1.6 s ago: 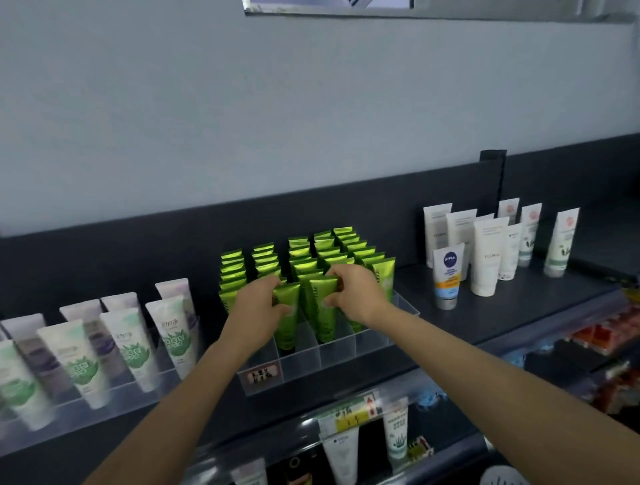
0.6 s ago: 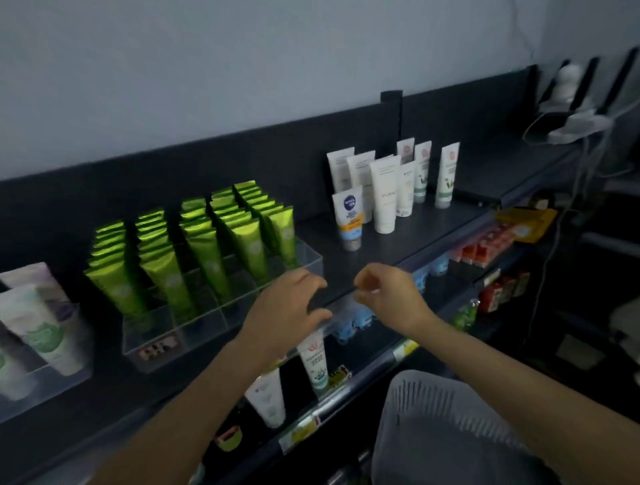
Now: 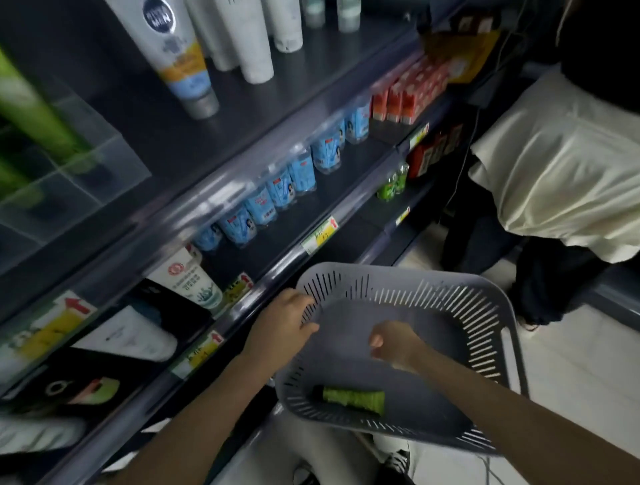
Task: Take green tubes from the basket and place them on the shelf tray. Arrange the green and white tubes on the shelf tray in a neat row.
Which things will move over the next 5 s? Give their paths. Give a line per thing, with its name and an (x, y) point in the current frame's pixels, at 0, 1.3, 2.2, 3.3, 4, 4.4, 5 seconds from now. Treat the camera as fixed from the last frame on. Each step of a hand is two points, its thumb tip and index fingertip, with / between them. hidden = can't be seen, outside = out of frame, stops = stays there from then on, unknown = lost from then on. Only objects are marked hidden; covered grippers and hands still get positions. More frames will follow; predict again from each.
green tube: (354, 400) (289, 217) outside outside stops
left hand: (319, 321)/(313, 296) (279, 270)/(259, 223) outside outside outside outside outside
right hand: (375, 350)/(372, 344) (291, 202)/(296, 209) outside outside outside outside outside

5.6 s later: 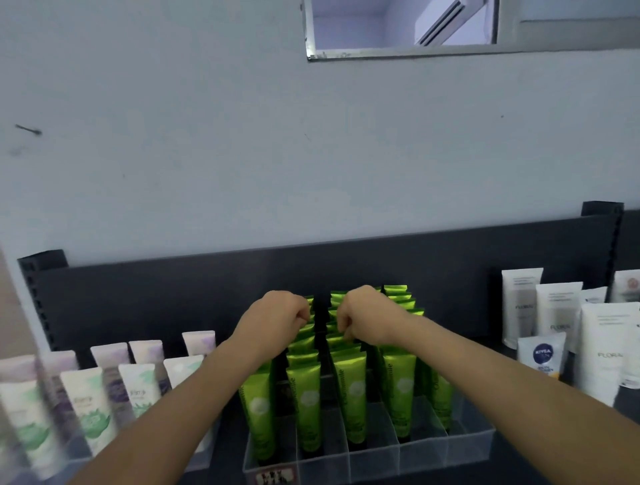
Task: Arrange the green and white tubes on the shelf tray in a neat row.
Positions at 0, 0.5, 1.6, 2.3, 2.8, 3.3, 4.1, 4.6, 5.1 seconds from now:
left hand: (301, 312)/(307, 318) (303, 311)/(306, 314) (299, 308)/(299, 312) (294, 305)/(296, 306) (293, 296)/(296, 298) (286, 296)/(291, 298) (289, 297)/(296, 296) (283, 292)/(288, 299) (315, 270)/(316, 272)
right hand: (344, 329)/(338, 325) (342, 312)/(337, 308) (343, 305)/(333, 306) (348, 297)/(336, 300) (349, 282)/(343, 284) (336, 294)/(328, 294) (339, 282)/(332, 278) (372, 279)/(363, 278) (377, 288)/(369, 290)

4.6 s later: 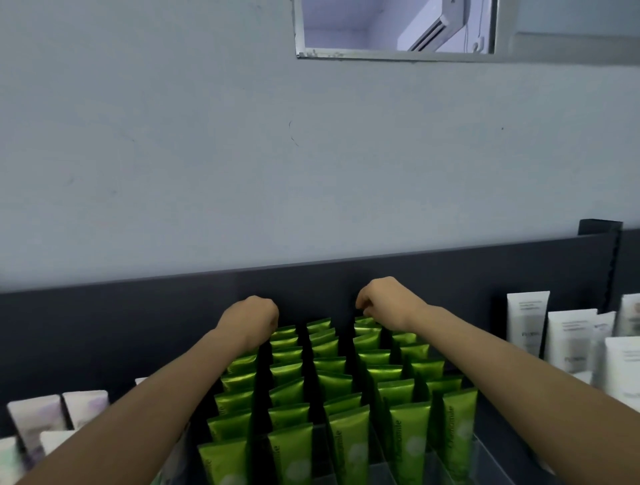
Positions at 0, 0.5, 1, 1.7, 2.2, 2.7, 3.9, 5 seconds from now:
left hand: (264, 321)/(270, 329) (303, 295)/(304, 297) (334, 301)/(336, 309) (364, 327)/(361, 329) (361, 327)/(362, 334) (370, 335)/(370, 338) (384, 361)/(376, 362) (400, 337)/(400, 343)
right hand: (369, 305)/(357, 303) (372, 314)/(364, 316) (367, 319)/(365, 317) (373, 308)/(366, 304) (383, 350)/(371, 343) (384, 344)/(376, 334) (397, 377)/(390, 373) (449, 377)/(441, 367)

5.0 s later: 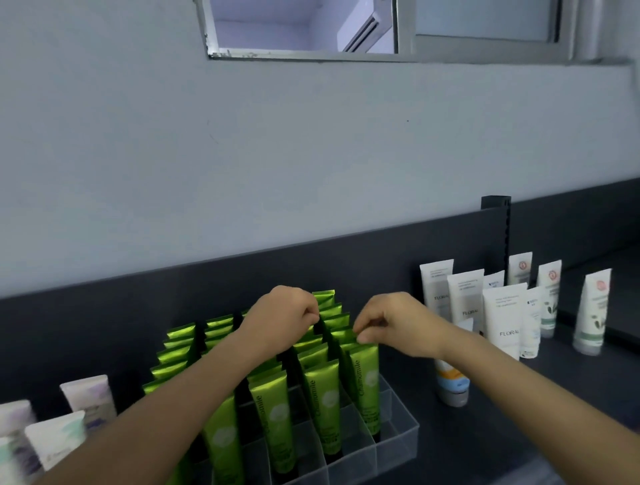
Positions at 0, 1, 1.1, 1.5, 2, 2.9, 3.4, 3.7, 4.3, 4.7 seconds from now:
left hand: (317, 310)/(319, 316) (315, 293)/(325, 297) (316, 295)/(320, 299) (317, 292)/(317, 294) (258, 295)/(259, 298) (213, 327)/(217, 328) (220, 331)/(224, 329) (214, 339)/(217, 333) (223, 354)/(223, 346) (209, 363)/(220, 357)
right hand: (356, 337)/(351, 331) (339, 296)/(332, 299) (338, 297)/(332, 300) (337, 300)/(335, 297) (295, 294)/(290, 288) (270, 316)/(265, 324) (264, 319)/(264, 322) (262, 337)/(261, 331) (254, 338)/(257, 333) (263, 350)/(261, 345)

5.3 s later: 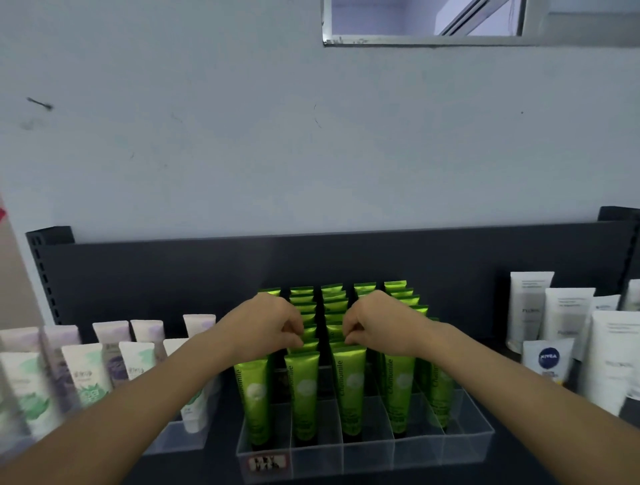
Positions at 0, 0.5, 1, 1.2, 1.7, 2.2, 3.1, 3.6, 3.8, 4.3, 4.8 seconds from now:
left hand: (306, 337)/(304, 331) (263, 341)/(263, 343) (202, 343)/(216, 345) (187, 338)/(199, 342) (187, 331)/(194, 334) (190, 300)/(199, 303) (149, 319)/(153, 323) (151, 319)/(158, 312) (132, 311)/(130, 316) (94, 354)/(101, 352) (58, 309)/(69, 314)
right hand: (340, 334)/(343, 337) (289, 348)/(291, 343) (251, 353)/(246, 356) (252, 347)/(246, 355) (247, 315)/(247, 312) (275, 293)/(266, 297) (202, 316)/(198, 316) (191, 313)/(191, 302) (139, 313)/(143, 306) (132, 345)/(131, 340) (111, 322)/(117, 317)

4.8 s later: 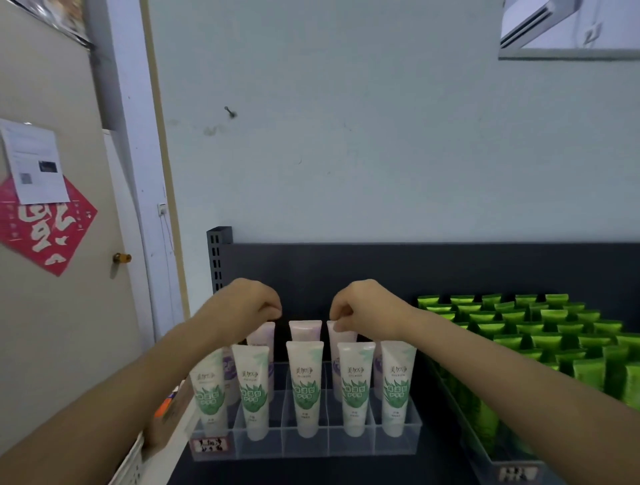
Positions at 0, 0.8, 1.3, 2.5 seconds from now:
left hand: (280, 305)/(281, 311) (234, 315)/(231, 320) (215, 356)/(224, 349) (254, 343)/(257, 316)
right hand: (332, 321)/(328, 316) (253, 329)/(254, 322) (255, 346)/(255, 345) (341, 330)/(339, 317)

